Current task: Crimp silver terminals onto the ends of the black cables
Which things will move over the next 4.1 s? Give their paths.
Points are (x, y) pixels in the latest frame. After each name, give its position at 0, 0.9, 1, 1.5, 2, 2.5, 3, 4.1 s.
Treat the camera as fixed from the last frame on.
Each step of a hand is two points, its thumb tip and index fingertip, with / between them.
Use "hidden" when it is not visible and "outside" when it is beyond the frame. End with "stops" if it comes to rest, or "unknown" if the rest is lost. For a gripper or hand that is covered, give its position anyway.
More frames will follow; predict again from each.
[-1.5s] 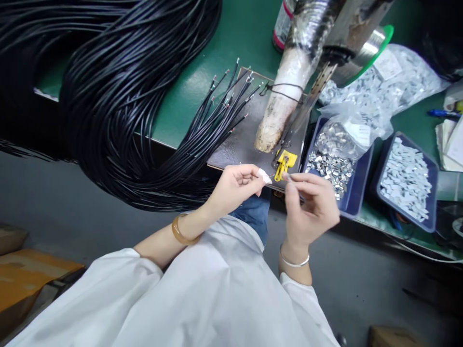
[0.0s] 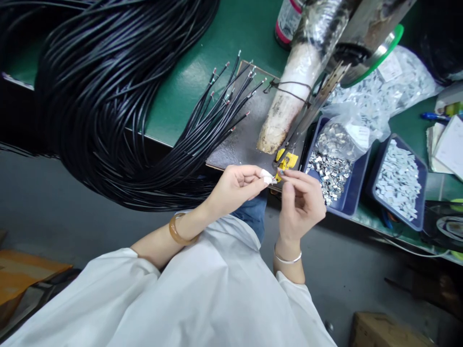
black cable: (247, 178) (254, 170) stops
silver terminal: (275, 179) (277, 169) (278, 167) (277, 168) (278, 169) (277, 167) (280, 172) (280, 167)
left hand: (278, 185)/(271, 188) (275, 172)/(275, 176) (275, 170)/(275, 175) (277, 169)/(276, 174) (274, 172)/(273, 175) (274, 169)/(275, 172) (275, 174)/(277, 179) (273, 170)/(277, 173)
right hand: (287, 185)/(284, 181) (277, 181)/(279, 183) (279, 178)/(282, 180) (278, 177)/(282, 178) (278, 178)/(280, 177) (278, 174)/(280, 174) (281, 177)/(284, 177) (278, 173)/(280, 173)

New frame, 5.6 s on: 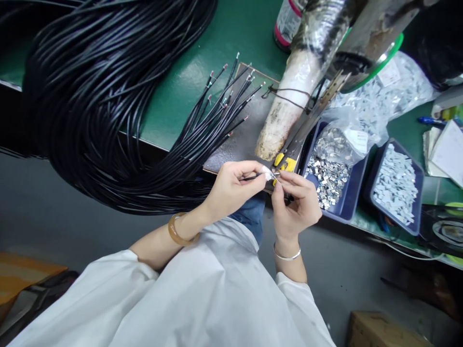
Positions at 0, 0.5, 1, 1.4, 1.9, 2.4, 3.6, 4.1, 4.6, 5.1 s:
black cable: (249, 177) (249, 177) (229, 174) (195, 122) hidden hidden hidden hidden hidden hidden
black cable: hidden hidden hidden hidden (247, 203) (241, 186) (264, 197) (246, 189) (252, 197) (251, 197)
silver terminal: (275, 175) (275, 175) (250, 171) hidden hidden hidden hidden hidden hidden hidden
silver terminal: hidden hidden hidden hidden (317, 175) (281, 186) (277, 194) (274, 188) (274, 188) (273, 192)
thin solder wire: hidden hidden (302, 167) (341, 161) (330, 136) hidden hidden hidden hidden hidden
left hand: (269, 177)/(269, 184) (271, 178)/(273, 183) (246, 170)/(247, 166) (199, 132)/(200, 132) (264, 214)/(266, 214) (274, 191)/(259, 196) (273, 199)/(269, 207) (278, 197)/(266, 197) (270, 192)/(271, 196) (270, 198)/(271, 201)
right hand: (276, 184)/(278, 184) (274, 187)/(278, 190) (321, 194)/(326, 196) (341, 189)/(347, 188) (323, 177)/(323, 181) (287, 194)/(288, 196) (277, 195)/(277, 198) (277, 191)/(275, 189) (275, 191)/(275, 188) (272, 192)/(273, 193)

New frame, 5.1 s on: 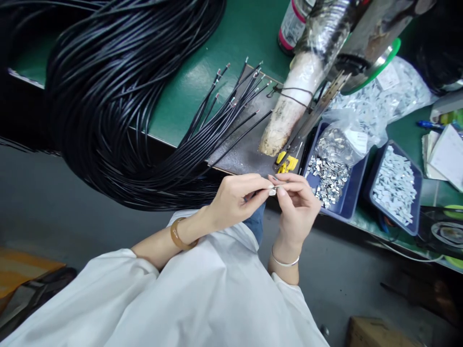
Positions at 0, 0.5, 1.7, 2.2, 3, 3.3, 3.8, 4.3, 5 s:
black cable: (255, 192) (252, 183) (255, 170) (254, 172) (254, 171) (254, 178) (251, 179) (252, 174) (254, 186)
silver terminal: (276, 187) (276, 183) (277, 169) (277, 171) (277, 170) (277, 176) (280, 176) (279, 169) (281, 183)
thin solder wire: hidden hidden hidden hidden hidden (296, 157) (307, 167) hidden hidden
left hand: (272, 192)/(274, 195) (275, 189)/(273, 188) (278, 172)/(270, 178) (274, 175)/(273, 180) (273, 172)/(272, 178) (273, 179)/(274, 183) (275, 178)/(276, 181) (273, 173)/(276, 174) (263, 191)/(268, 176)
right hand: (275, 188)/(276, 188) (285, 191)/(284, 189) (277, 177)/(281, 179) (278, 179)/(281, 181) (275, 179)/(280, 182) (283, 178)/(287, 178) (314, 191)/(326, 185) (279, 176)/(282, 178) (283, 190)/(283, 184)

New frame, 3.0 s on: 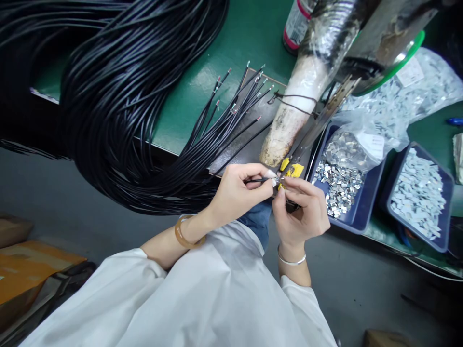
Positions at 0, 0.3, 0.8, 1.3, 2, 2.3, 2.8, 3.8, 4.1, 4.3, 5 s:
black cable: (255, 180) (256, 188) (252, 189) (253, 184) (255, 196) (253, 202) (250, 195) (256, 182) (256, 187) (261, 213) hidden
black cable: (245, 145) (245, 145) (245, 145) (245, 145) (245, 145) (245, 145) (245, 145) (245, 145) (245, 145) (245, 145) (246, 203)
silver terminal: (279, 180) (279, 186) (283, 187) (281, 179) (284, 193) (271, 199) (278, 192) (282, 180) (282, 188) (278, 217) hidden
thin solder wire: hidden (300, 167) (312, 178) hidden hidden hidden hidden hidden hidden (363, 201) hidden
left hand: (275, 182)/(274, 188) (275, 190)/(276, 193) (276, 189)/(278, 192) (275, 184)/(278, 184) (265, 201)/(271, 185) (266, 206)/(274, 192) (275, 198)/(275, 200) (280, 181)/(278, 187) (275, 188)/(273, 197) (269, 218)/(270, 224) (265, 205)/(270, 203)
right hand: (278, 189)/(282, 193) (286, 188)/(290, 189) (319, 205)/(333, 200) (282, 186)/(285, 189) (286, 201)/(286, 195) (271, 201)/(270, 203) (285, 196)/(286, 196) (281, 191)/(285, 196) (296, 200)/(296, 203) (376, 224)/(424, 232) (321, 184)/(323, 187)

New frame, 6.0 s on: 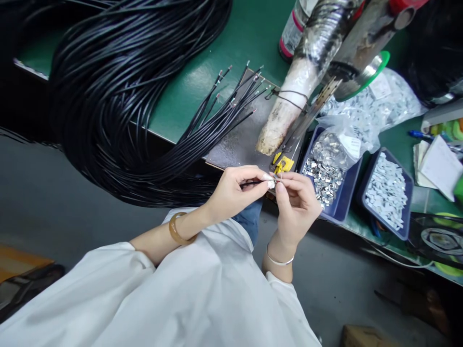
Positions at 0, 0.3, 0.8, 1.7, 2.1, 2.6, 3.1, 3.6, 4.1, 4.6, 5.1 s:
black cable: (252, 182) (251, 182) (251, 188) (249, 184) (248, 181) (250, 183) (248, 172) (252, 170) stops
silver terminal: (277, 180) (276, 180) (274, 181) (269, 186) (269, 185) (271, 186) (272, 173) (274, 169) stops
left hand: (272, 185)/(273, 189) (269, 183)/(272, 187) (271, 189)/(269, 192) (269, 191)/(262, 191) (270, 188)/(263, 188) (268, 190)/(266, 190) (277, 179)/(271, 178) (273, 172)/(269, 175) stops
right hand: (277, 183)/(277, 181) (275, 183)/(276, 181) (274, 184)/(273, 184) (284, 190)/(284, 193) (276, 189)/(278, 190) (277, 189)/(280, 190) (273, 185)/(275, 187) (275, 180)/(276, 181) (273, 180)/(276, 182) (272, 181)/(275, 183) (273, 177)/(275, 176)

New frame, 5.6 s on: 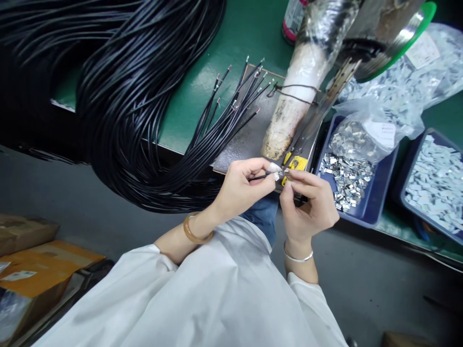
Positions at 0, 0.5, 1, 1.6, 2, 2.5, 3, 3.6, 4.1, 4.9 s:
black cable: (259, 177) (258, 182) (259, 189) (257, 181) (258, 176) (257, 177) (252, 193) (202, 133) hidden hidden
black cable: hidden hidden hidden hidden hidden hidden hidden hidden (257, 187) (267, 192)
silver terminal: (284, 173) (285, 179) (282, 186) (283, 178) (283, 172) (282, 177) (280, 200) (209, 102) hidden hidden
silver terminal: hidden hidden hidden hidden hidden hidden hidden (334, 178) (363, 184) (283, 186)
thin solder wire: hidden hidden hidden hidden hidden hidden (360, 169) (349, 134) hidden hidden
left hand: (281, 179)/(278, 181) (281, 186)/(281, 186) (273, 190)/(278, 194) (281, 182)/(281, 186) (280, 177)/(281, 179) (279, 178)/(281, 181) (260, 190)/(266, 188) (212, 150)/(213, 140) (283, 196)/(277, 196) (279, 190)/(278, 196)
right hand: (285, 184)/(287, 186) (289, 189)/(291, 192) (280, 190)/(282, 192) (285, 184)/(286, 186) (284, 180)/(285, 181) (283, 186)/(285, 190) (369, 197)/(381, 192) (335, 184)/(338, 188) (355, 185)/(360, 197) (285, 189)/(283, 186)

